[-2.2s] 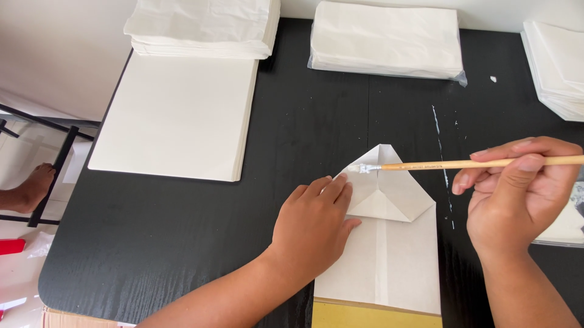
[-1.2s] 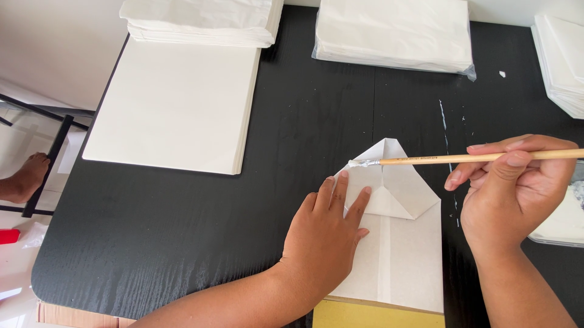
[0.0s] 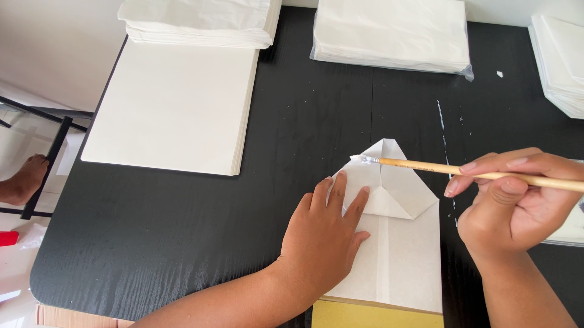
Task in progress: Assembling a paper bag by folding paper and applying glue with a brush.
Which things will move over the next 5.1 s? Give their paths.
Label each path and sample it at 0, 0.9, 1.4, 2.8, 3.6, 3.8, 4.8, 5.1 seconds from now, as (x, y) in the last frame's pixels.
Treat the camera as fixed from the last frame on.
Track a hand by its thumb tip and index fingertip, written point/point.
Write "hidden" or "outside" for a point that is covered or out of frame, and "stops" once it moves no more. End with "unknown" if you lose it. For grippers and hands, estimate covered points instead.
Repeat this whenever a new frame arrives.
wooden-handled glue brush: (474, 172) (481, 175) (484, 171) (484, 170) (484, 170) (479, 180) (485, 172) (491, 165)
right hand: (517, 174)/(522, 167) (507, 178)/(521, 170) (522, 176)/(528, 167) (508, 172)/(519, 163) (532, 178)/(536, 169) (502, 185)/(512, 171) (528, 183)/(531, 172) (513, 168)/(525, 155)

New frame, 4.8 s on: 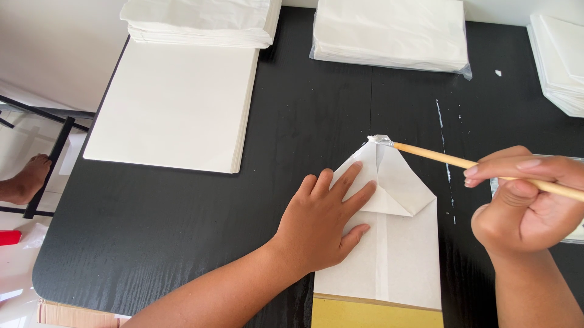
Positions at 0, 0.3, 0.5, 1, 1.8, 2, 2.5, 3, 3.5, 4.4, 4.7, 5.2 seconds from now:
wooden-handled glue brush: (482, 168) (487, 161) (501, 149) (553, 141) (527, 146) (516, 144) (516, 147) (515, 144) (519, 145) (522, 147) (515, 152) (515, 149)
left hand: (369, 227)/(370, 184) (367, 226)/(370, 183) (373, 226)/(371, 184) (390, 223)/(392, 177) (406, 216)/(396, 175) stops
right hand: (524, 178)/(527, 168) (509, 163)/(521, 151) (556, 146)/(560, 142) outside (541, 131)/(553, 138) (524, 129)/(537, 136) (541, 136)/(554, 139) (531, 134)/(537, 134) (537, 135)/(544, 133) (549, 136)/(559, 139) (522, 141)/(534, 142) (521, 139)/(534, 137)

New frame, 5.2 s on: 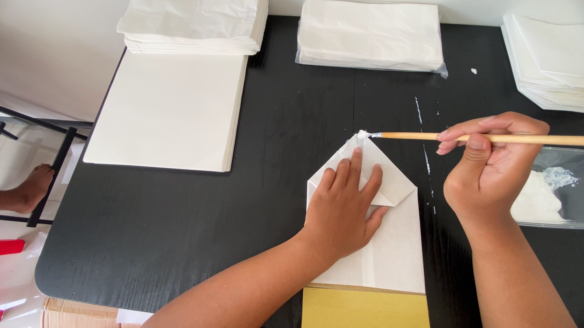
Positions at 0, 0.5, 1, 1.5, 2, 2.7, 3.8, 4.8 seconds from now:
wooden-handled glue brush: (476, 138) (482, 139) (486, 145) (495, 146) (499, 134) (490, 140) (499, 144) (499, 149)
right hand: (481, 128)/(491, 126) (489, 126)/(501, 127) (494, 136)/(508, 129) (507, 140)/(516, 131) (546, 115)/(544, 118) (505, 126)/(518, 126) (522, 129)/(533, 114) (506, 138)/(524, 128)

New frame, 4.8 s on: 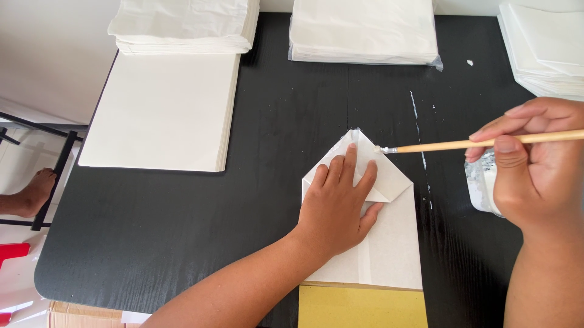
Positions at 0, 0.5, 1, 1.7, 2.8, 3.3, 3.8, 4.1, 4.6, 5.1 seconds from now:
wooden-handled glue brush: (493, 142) (499, 143) (501, 137) (493, 137) (491, 134) (488, 135) (485, 138) (498, 141) (487, 136) (468, 150)
right hand: (500, 131)/(518, 120) (520, 128)/(531, 118) (536, 126)/(542, 118) (511, 124)/(530, 116) (503, 118)/(523, 113) (495, 123)/(515, 117) (488, 132)/(505, 123) (512, 129)/(529, 121) (510, 129)/(526, 122) (462, 144)/(477, 134)

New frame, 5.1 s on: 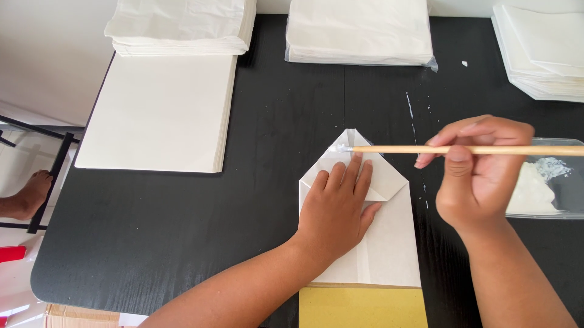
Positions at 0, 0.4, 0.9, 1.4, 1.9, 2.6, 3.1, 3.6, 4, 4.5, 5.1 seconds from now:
wooden-handled glue brush: (461, 149) (452, 151) (463, 149) (467, 147) (475, 147) (472, 141) (475, 138) (479, 135) (486, 137) (526, 147) outside
right hand: (455, 144)/(470, 134) (436, 144)/(449, 137) (444, 140)/(460, 135) (459, 139)/(476, 135) (456, 134)/(473, 134) (461, 127)/(479, 127) (463, 122)/(482, 123) (485, 112)/(503, 119) (502, 107)/(518, 113) (539, 111)/(536, 123) outside

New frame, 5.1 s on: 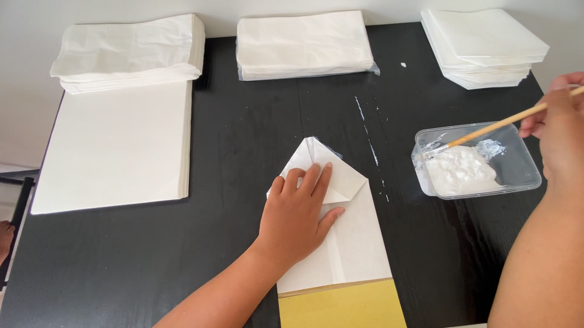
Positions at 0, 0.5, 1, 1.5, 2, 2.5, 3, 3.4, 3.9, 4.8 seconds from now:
wooden-handled glue brush: (506, 121) (486, 132) (467, 144) stops
left hand: (342, 208)/(327, 165) (313, 188)/(295, 142) (308, 189)/(288, 141) (310, 191)/(290, 133) (309, 193)/(303, 138) (308, 193)/(308, 147) (309, 192)/(310, 151) (305, 191)/(314, 167) (309, 198)/(314, 172) (309, 197)/(310, 179)
right hand: (560, 83)/(557, 83) (514, 103)/(535, 105) unknown

